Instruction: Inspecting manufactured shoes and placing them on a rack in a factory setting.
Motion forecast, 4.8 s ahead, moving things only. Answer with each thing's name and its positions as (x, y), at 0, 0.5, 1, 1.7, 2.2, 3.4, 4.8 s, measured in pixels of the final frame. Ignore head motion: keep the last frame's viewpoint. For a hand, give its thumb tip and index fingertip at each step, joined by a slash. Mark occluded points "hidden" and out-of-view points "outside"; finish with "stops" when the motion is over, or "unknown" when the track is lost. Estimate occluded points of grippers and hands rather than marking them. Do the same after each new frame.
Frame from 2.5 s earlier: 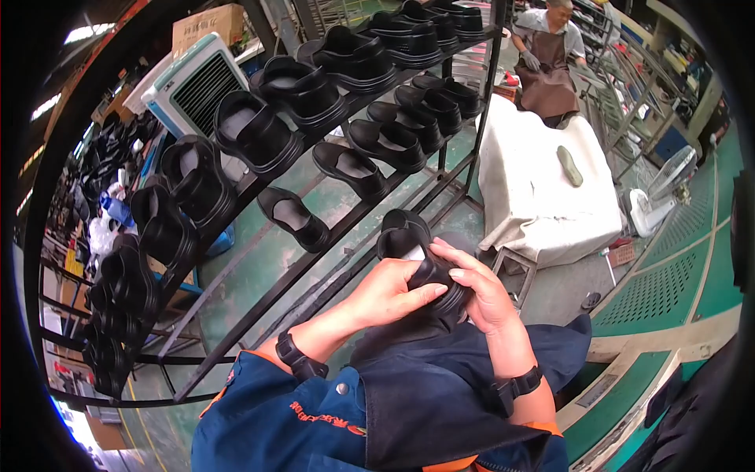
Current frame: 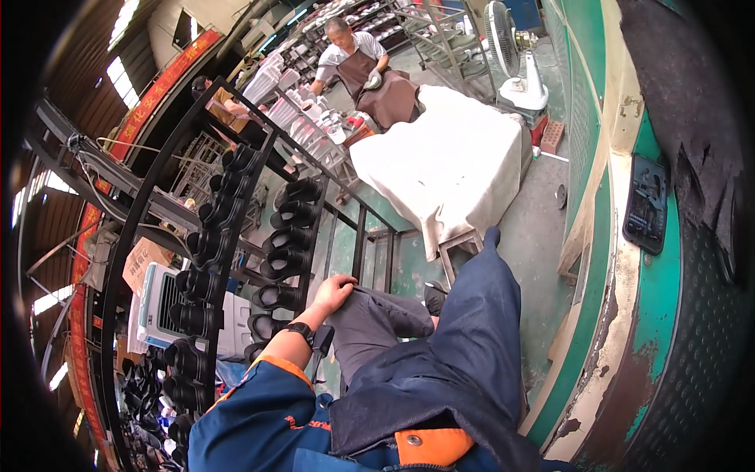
left hand: (350, 286)/(353, 281) (339, 296)/(343, 290) (362, 290)/(361, 282) (394, 338)/(424, 241) (402, 307)/(423, 311) (428, 282)/(431, 265) (414, 259)/(440, 267)

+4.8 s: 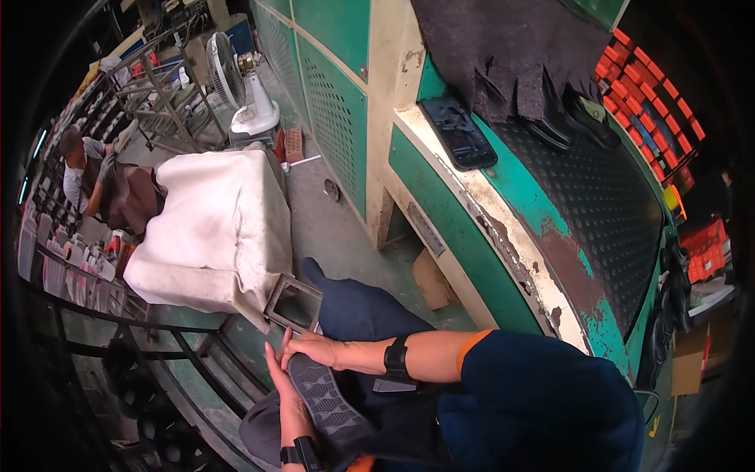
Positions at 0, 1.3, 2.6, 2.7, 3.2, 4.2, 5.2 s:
black leather shoe: (327, 399) (313, 415) outside outside outside hidden hidden
green shoe last: hidden hidden (174, 278) (202, 236) stops
left hand: (267, 346)/(292, 332) (285, 426)/(321, 397) outside outside outside (213, 412)/(204, 406) (263, 383)/(256, 374)
right hand: (290, 351)/(288, 368) (267, 328)/(263, 353) (227, 279)/(219, 290) (213, 353)/(216, 368) outside (360, 282)/(361, 292) (411, 338)/(396, 332)

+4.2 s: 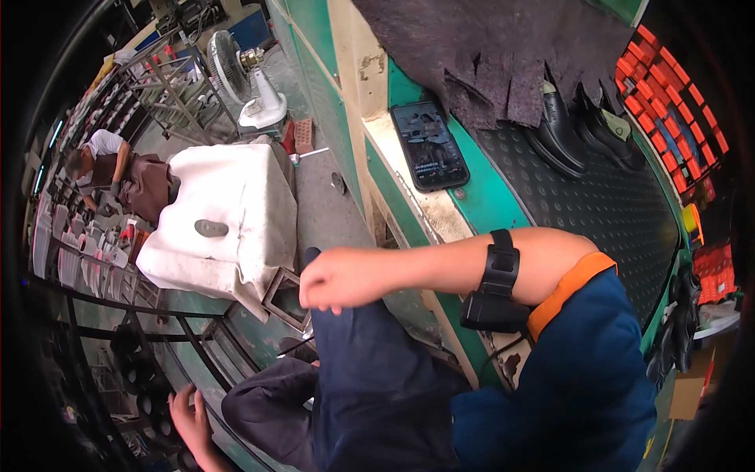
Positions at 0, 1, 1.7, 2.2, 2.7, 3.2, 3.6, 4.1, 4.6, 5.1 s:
left hand: (196, 395)/(190, 389) (249, 372)/(244, 363) (243, 375)/(241, 367) stops
right hand: (309, 301)/(315, 308) (359, 357)/(351, 347) (361, 355)/(351, 344) stops

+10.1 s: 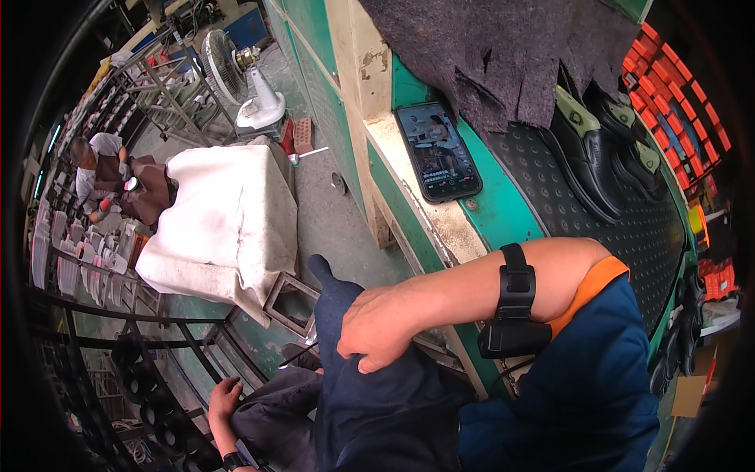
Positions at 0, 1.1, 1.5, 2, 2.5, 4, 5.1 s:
black leather shoe: (587, 169) (587, 169) (587, 169) (587, 169) (587, 169) (587, 169) (589, 213)
green shoe last: (577, 116) (577, 116) (577, 116) (577, 116) (577, 116) (577, 116) (596, 155)
left hand: (239, 386)/(237, 380) (240, 386)/(237, 380) (239, 386)/(237, 380) (239, 386)/(236, 380) (239, 387)/(236, 380) (239, 385)/(237, 378) (232, 400)/(230, 388)
right hand: (370, 368)/(358, 353) (370, 368)/(355, 353) (370, 368)/(357, 353) (370, 368)/(357, 352) (370, 367)/(357, 352) (370, 366)/(355, 350) (596, 170)/(593, 174)

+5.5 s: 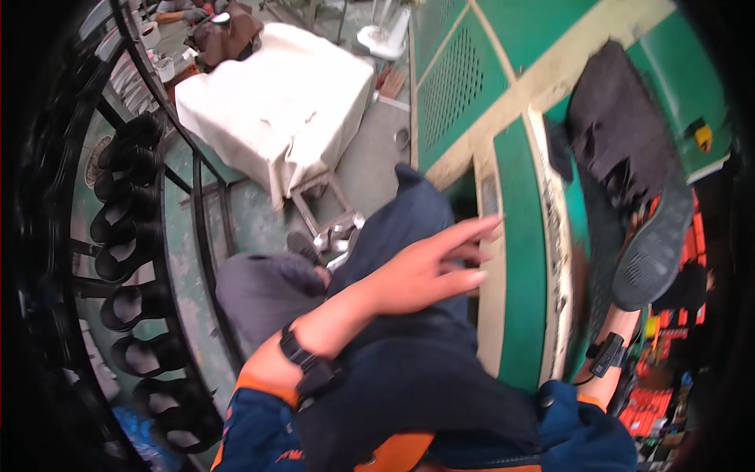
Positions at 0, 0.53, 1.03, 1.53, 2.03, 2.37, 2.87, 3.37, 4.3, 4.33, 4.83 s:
black leather shoe: (652, 245) (365, 274) (338, 291) (323, 293) (318, 321) (353, 313) (357, 259) (361, 265) (336, 322) (321, 322) (267, 449)
green shoe last: hidden hidden hidden hidden hidden hidden hidden hidden (301, 42) (299, 45) (223, 163)
left hand: (479, 277)/(491, 216) (330, 262)/(353, 253) (325, 280)/(315, 262) (312, 207)/(330, 209) (291, 234)/(305, 229) (337, 235)/(354, 232) (312, 248)/(329, 213) (309, 310)/(331, 242) (344, 381)/(291, 328) (331, 382)/(271, 346) (274, 445)/(271, 452)
right hand: (668, 235)/(654, 216) (388, 190)/(378, 200) (357, 210)/(343, 223) (324, 220)/(318, 230) (311, 240)/(315, 247) (336, 247)/(332, 244) (362, 161)/(350, 175) (368, 152)/(336, 164) (301, 203)/(283, 224) (288, 234)/(274, 256) (272, 344)/(265, 353)

